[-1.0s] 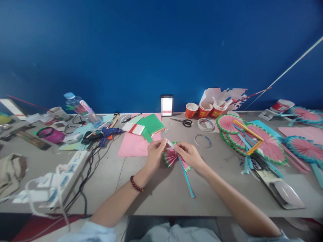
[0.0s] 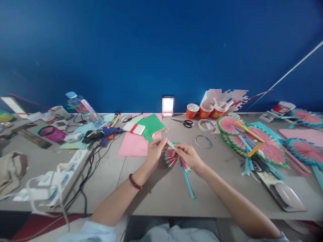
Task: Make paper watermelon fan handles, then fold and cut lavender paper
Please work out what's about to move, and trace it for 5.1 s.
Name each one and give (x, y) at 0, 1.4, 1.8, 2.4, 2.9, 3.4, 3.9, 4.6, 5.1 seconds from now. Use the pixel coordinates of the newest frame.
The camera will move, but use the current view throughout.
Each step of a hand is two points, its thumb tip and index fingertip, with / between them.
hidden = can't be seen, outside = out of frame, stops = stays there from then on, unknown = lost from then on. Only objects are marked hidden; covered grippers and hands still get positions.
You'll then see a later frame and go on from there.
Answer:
white tape backing strip: hidden hidden (167, 133) (155, 132) stops
left hand: (168, 138)/(168, 141) (172, 148)/(175, 145) (168, 144)/(170, 143) (154, 136)/(155, 134) (172, 153)/(178, 151) (173, 152)/(175, 150) (177, 156)/(177, 154) (179, 158)/(177, 153) (180, 158)/(177, 151)
right hand: (174, 148)/(172, 154) (175, 149)/(169, 147) (175, 149)/(170, 149) (177, 145)/(175, 144) (180, 142)/(181, 143) (188, 139)/(188, 141) (197, 155)/(195, 158) (191, 157)/(184, 155) (189, 155)/(183, 155)

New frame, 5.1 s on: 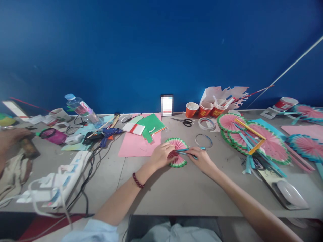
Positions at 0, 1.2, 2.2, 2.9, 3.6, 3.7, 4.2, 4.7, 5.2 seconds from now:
pink and green paper fan with blue handles: (177, 153) (177, 152) (176, 151) (176, 159) (176, 158) (176, 158) (175, 161) (173, 160) (175, 148)
left hand: (180, 158)/(177, 151) (182, 164)/(178, 157) (183, 167)/(179, 158) (178, 154)/(177, 156) (176, 155)/(177, 158) (176, 154)/(176, 158) (175, 157)/(174, 157) (171, 154)/(176, 146) (174, 147)/(172, 140)
right hand: (189, 154)/(184, 155) (188, 157)/(181, 156) (185, 159)/(181, 159) (185, 157)/(183, 159) (181, 157)/(181, 161) (181, 156)/(181, 160) (178, 156)/(176, 158) (178, 156)/(174, 159) (182, 149)/(177, 149)

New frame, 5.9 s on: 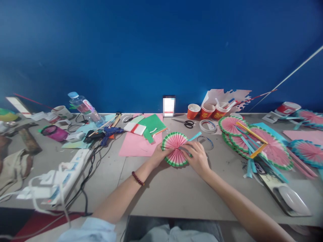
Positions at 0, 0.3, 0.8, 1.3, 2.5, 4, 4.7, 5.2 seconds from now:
pink and green paper fan with blue handles: (176, 149) (177, 149) (177, 149) (178, 149) (173, 145) (170, 139) (170, 138) (172, 135)
left hand: (176, 148)/(176, 144) (176, 149)/(177, 144) (174, 147)/(178, 146) (174, 148)/(179, 147) (169, 144)/(171, 138) (163, 139)/(165, 141) (162, 137)/(164, 139) (169, 145)/(171, 142)

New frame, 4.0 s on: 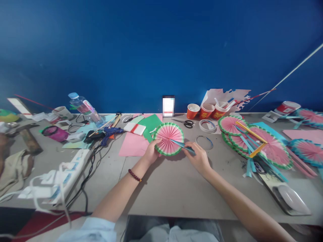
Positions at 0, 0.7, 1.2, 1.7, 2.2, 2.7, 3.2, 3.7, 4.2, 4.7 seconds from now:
pink and green paper fan with blue handles: (169, 139) (169, 138) (171, 135) (169, 133) (168, 135) (169, 133) (167, 135) (167, 135) (172, 130) (239, 127)
left hand: (162, 138)/(164, 141) (161, 137)/(164, 139) (168, 145)/(171, 142) (166, 143)/(168, 140) (178, 155)/(180, 147) (176, 151)/(177, 147) (175, 149)/(176, 150) (173, 148)/(173, 148) (174, 146)/(177, 148) (180, 158)/(184, 159)
right hand: (184, 149)/(184, 148) (185, 149)/(183, 145) (185, 148)/(186, 146) (183, 150)/(180, 150) (178, 153)/(179, 159) (178, 152)/(177, 157) (177, 154)/(175, 158) (174, 159)/(174, 162) (187, 149)/(184, 153) (256, 145)/(254, 147)

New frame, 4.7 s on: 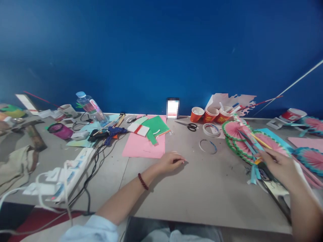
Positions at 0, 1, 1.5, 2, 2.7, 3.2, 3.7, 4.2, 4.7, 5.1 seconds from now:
pink paper sheet: (142, 145) (142, 145) (152, 152) (151, 149) (151, 142) (167, 127) (210, 104) (246, 79) (204, 117) (178, 155)
green paper sheets: (156, 128) (156, 128) (155, 125) (154, 125) (153, 124) (151, 123) (150, 122) (152, 125) stops
left hand: (184, 161)/(187, 162) (167, 145)/(169, 146) (159, 134)/(164, 134) (159, 135)/(163, 135) (155, 138)/(159, 136) unknown
right hand: (262, 152)/(259, 153) (238, 142)/(244, 136) (158, 160)/(158, 152) (157, 149)/(158, 152) (164, 135)/(160, 138) (197, 115)/(194, 117) (254, 102)/(253, 105) (277, 101)/(271, 108) (242, 141)/(243, 142) (207, 172)/(203, 169)

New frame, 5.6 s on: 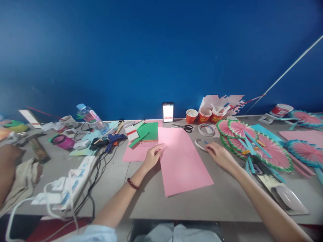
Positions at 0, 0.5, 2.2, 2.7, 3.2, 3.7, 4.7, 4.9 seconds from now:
pink paper sheet: (182, 159) (180, 158) (189, 154) (189, 159) (191, 161) (189, 160) (184, 137) (181, 135)
thin tape roll: (202, 145) (207, 131) stops
left hand: (162, 150)/(164, 145) (161, 148)/(163, 144) (162, 149)/(168, 149) (175, 153)/(176, 151) (178, 152)/(178, 154) (158, 136)/(158, 138) (178, 140)/(177, 143) (175, 139)/(176, 138)
right hand: (208, 148)/(206, 149) (210, 133)/(208, 134) (205, 143)/(204, 144) (203, 151)/(202, 153) (204, 153)/(204, 156) (208, 153)/(207, 153) (195, 130)/(203, 112) (189, 144)/(197, 125)

